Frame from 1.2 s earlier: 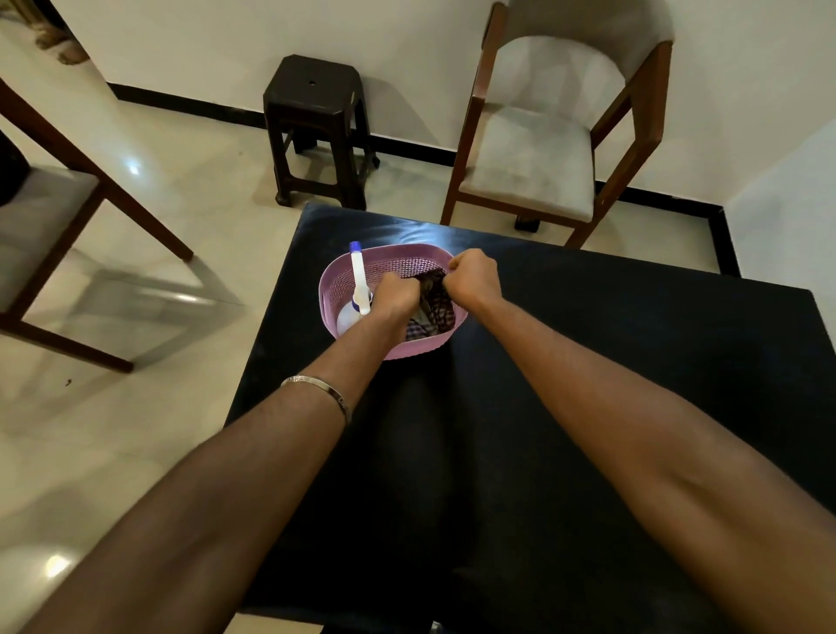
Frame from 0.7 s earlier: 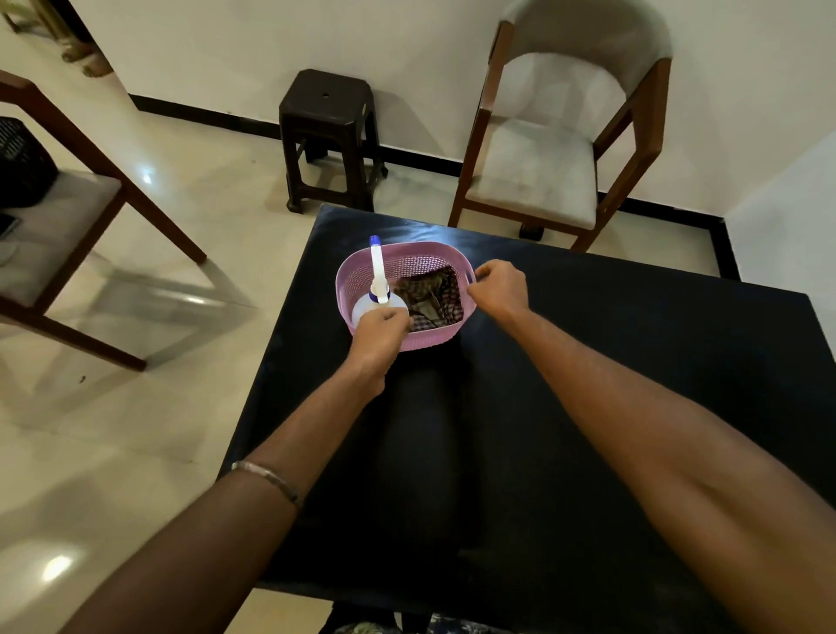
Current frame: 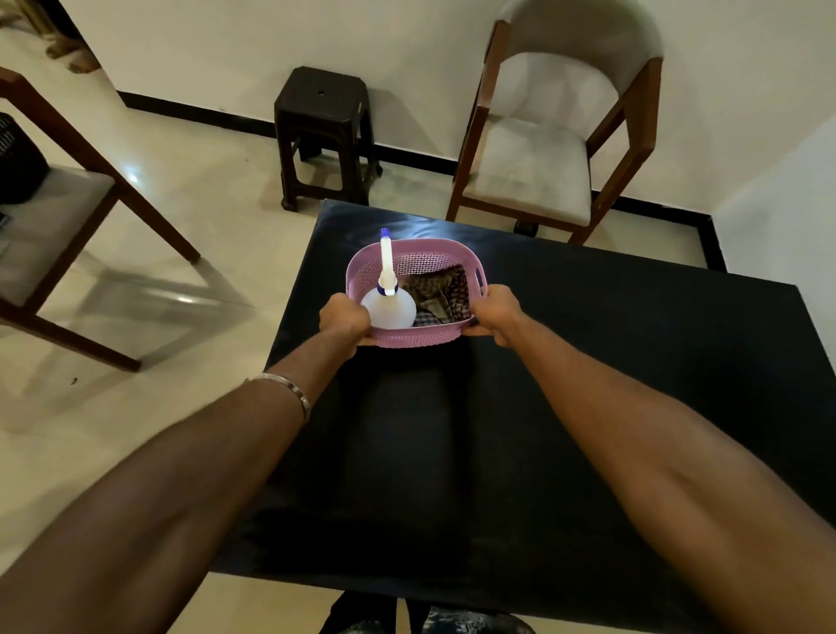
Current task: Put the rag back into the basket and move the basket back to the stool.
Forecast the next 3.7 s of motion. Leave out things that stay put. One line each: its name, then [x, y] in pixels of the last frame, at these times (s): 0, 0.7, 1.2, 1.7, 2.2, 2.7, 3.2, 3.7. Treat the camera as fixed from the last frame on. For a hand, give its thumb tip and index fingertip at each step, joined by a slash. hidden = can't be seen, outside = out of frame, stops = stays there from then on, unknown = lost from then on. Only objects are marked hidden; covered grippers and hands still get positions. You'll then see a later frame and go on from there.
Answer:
pink plastic basket: [415, 293] [359, 285] [183, 250] [98, 185] [177, 79] [239, 9] [294, 19] [320, 55]
left hand: [370, 312]/[357, 306] [308, 302]/[294, 297] [121, 256]/[124, 258] [26, 190]/[31, 196] [121, 79]/[125, 87] [203, 6]/[204, 12] [267, 22]/[267, 29] [295, 56]/[295, 61]
right hand: [464, 309]/[462, 305] [419, 308]/[414, 296] [247, 283]/[251, 270] [164, 215]/[174, 202] [229, 108]/[234, 104] [272, 29]/[276, 29] [320, 38]/[320, 31] [341, 70]/[345, 68]

